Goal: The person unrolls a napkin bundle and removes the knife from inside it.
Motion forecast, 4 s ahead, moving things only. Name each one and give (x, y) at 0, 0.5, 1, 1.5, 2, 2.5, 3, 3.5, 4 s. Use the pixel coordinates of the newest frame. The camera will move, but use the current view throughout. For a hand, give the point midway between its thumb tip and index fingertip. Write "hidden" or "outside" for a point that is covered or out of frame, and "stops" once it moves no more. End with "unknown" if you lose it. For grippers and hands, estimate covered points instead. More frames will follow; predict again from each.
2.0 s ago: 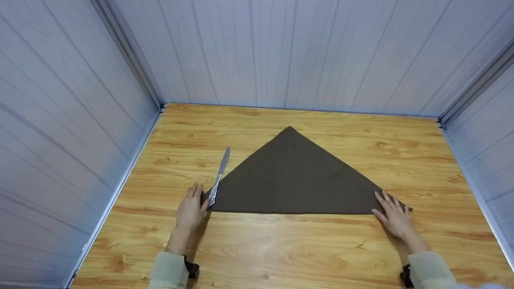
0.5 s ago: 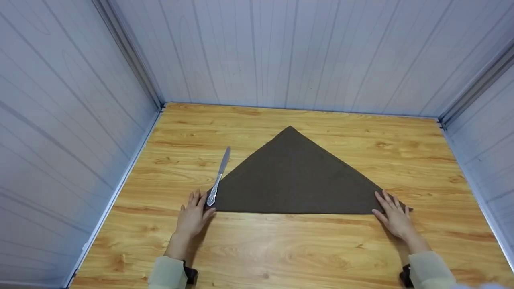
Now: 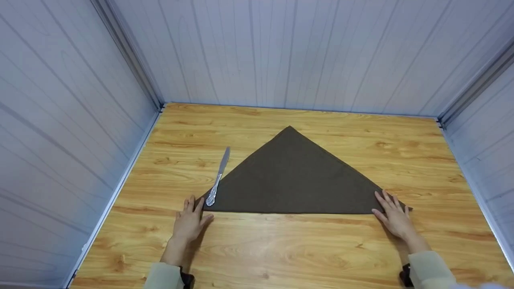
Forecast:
left hand: (206, 205) (206, 207) (205, 199) (204, 188) (204, 183) (205, 181) (208, 181) (212, 183) (212, 183)

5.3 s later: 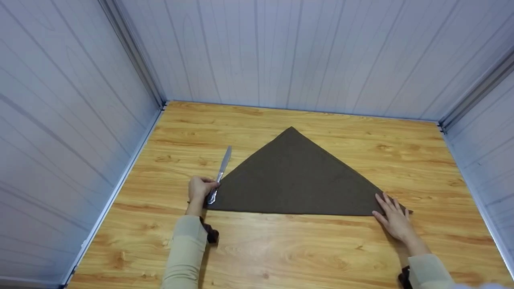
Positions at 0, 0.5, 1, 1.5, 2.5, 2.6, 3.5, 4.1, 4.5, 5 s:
silver table knife: (221, 174) (221, 174) (221, 172) (220, 172) (219, 172) (221, 170) (228, 161) (232, 153) (233, 147) (235, 144)
left hand: (214, 182) (214, 182) (214, 183) (212, 182) (212, 180) (213, 179) (223, 168) (227, 160) (228, 153) (230, 150)

